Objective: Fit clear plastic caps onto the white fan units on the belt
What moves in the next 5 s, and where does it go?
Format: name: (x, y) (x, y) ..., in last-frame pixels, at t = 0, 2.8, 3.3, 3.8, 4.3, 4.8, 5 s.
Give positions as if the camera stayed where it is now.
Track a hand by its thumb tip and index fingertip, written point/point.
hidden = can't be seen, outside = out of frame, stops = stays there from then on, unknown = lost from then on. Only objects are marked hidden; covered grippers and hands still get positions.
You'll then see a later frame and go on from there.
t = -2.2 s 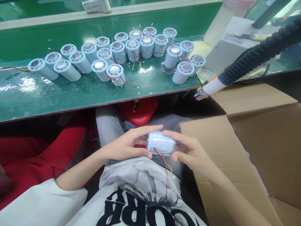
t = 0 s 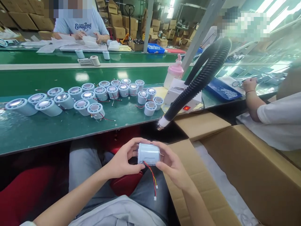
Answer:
pale blue-white fan unit with wires: (149, 154) (98, 86) stops
pale blue-white fan unit with wires: (83, 107) (104, 128) (96, 127) (102, 133) (111, 160) (115, 166) (117, 162)
clear plastic cap: hidden hidden hidden hidden (134, 148) (132, 157) (128, 159)
left hand: (146, 168)/(148, 143) (111, 134)/(108, 121) (98, 127)/(104, 127) (100, 119)/(106, 131) (117, 144)/(120, 153) (123, 159)/(125, 161) (123, 163)/(125, 155)

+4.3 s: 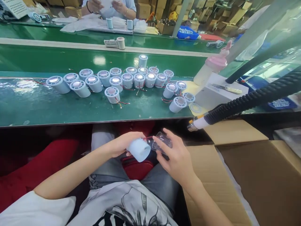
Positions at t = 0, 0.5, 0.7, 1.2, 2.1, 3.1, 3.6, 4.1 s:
pale blue-white fan unit with wires: (139, 149) (142, 155) (144, 152) (147, 151) (155, 157) (156, 163) (157, 164) (156, 165)
clear plastic cap: (161, 142) (155, 149) (152, 150) (151, 153) (158, 158) (160, 164) stops
left hand: (145, 134)/(146, 143) (150, 151)/(150, 152) (150, 155)/(150, 147) (149, 167)/(153, 144) (152, 173)/(160, 142) (149, 180)/(160, 147) (148, 182)/(163, 149) (148, 183)/(163, 150)
right hand: (160, 150)/(151, 139) (155, 157)/(152, 156) (151, 156)/(152, 158) (157, 153)/(157, 161) (161, 171)/(162, 152) (163, 180)/(165, 157) (166, 177)/(165, 155) (167, 161)/(163, 157)

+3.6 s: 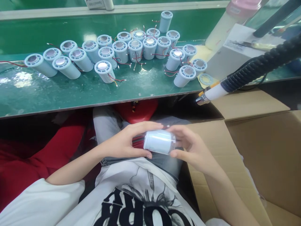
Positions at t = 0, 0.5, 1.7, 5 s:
pale blue-white fan unit with wires: (158, 142) (158, 143) (158, 141) (167, 17)
right hand: (168, 153)/(167, 132) (169, 138)/(165, 134) (168, 149)/(168, 136) unknown

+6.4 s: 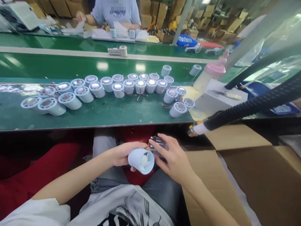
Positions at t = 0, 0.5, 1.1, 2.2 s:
pale blue-white fan unit with wires: (142, 161) (149, 155) (153, 162) (156, 168)
clear plastic cap: (159, 146) (154, 158) (156, 163) (159, 169)
left hand: (147, 145)/(149, 155) (154, 170)/(155, 147) (152, 175)/(155, 149) (148, 186)/(162, 154)
right hand: (159, 154)/(150, 142) (160, 155)/(161, 163) (161, 177)/(159, 162) (167, 167)/(164, 159)

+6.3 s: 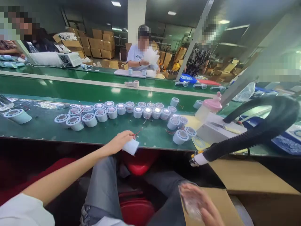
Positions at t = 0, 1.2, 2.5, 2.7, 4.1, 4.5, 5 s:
pale blue-white fan unit with wires: (131, 146) (155, 181) (155, 184) (153, 185) (159, 188) (161, 193) (163, 199)
clear plastic cap: (191, 200) (166, 185) (166, 187) (166, 188) (163, 190) (165, 195) (166, 201)
left hand: (133, 136)/(135, 140) (161, 196)/(161, 179) (161, 181)/(160, 180) (163, 179)/(158, 180) (159, 207)/(164, 176) (158, 214)/(167, 179) (156, 222)/(171, 182)
right hand: (201, 201)/(189, 185) (163, 192)/(160, 191) (163, 189)/(160, 182) (162, 191)/(159, 185) (167, 206)/(165, 188) (167, 215)/(169, 192) (172, 217)/(172, 191)

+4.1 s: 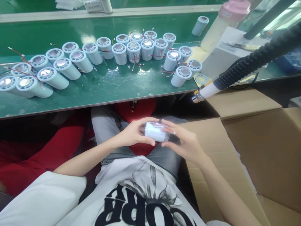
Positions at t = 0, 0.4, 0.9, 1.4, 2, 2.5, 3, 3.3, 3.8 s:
pale blue-white fan unit with wires: (155, 132) (157, 135) (160, 139) (160, 140) (161, 142) (159, 138) (163, 138) stops
clear plastic cap: (159, 132) (161, 136) (163, 140) (164, 141) (165, 142) (164, 139) (165, 138) stops
left hand: (156, 145)/(159, 121) (156, 150)/(163, 123) (155, 156)/(167, 124) (155, 157)/(168, 125) (153, 159)/(168, 127) (156, 153)/(164, 125) (154, 155)/(165, 121) (154, 155)/(164, 122) (154, 152)/(165, 121)
right hand: (164, 142)/(161, 130) (164, 148)/(165, 132) (169, 149)/(169, 131) (171, 139)/(169, 132) (172, 126)/(163, 145) (170, 130)/(163, 143) (168, 150)/(167, 125) (170, 148)/(164, 133) (171, 156)/(170, 124)

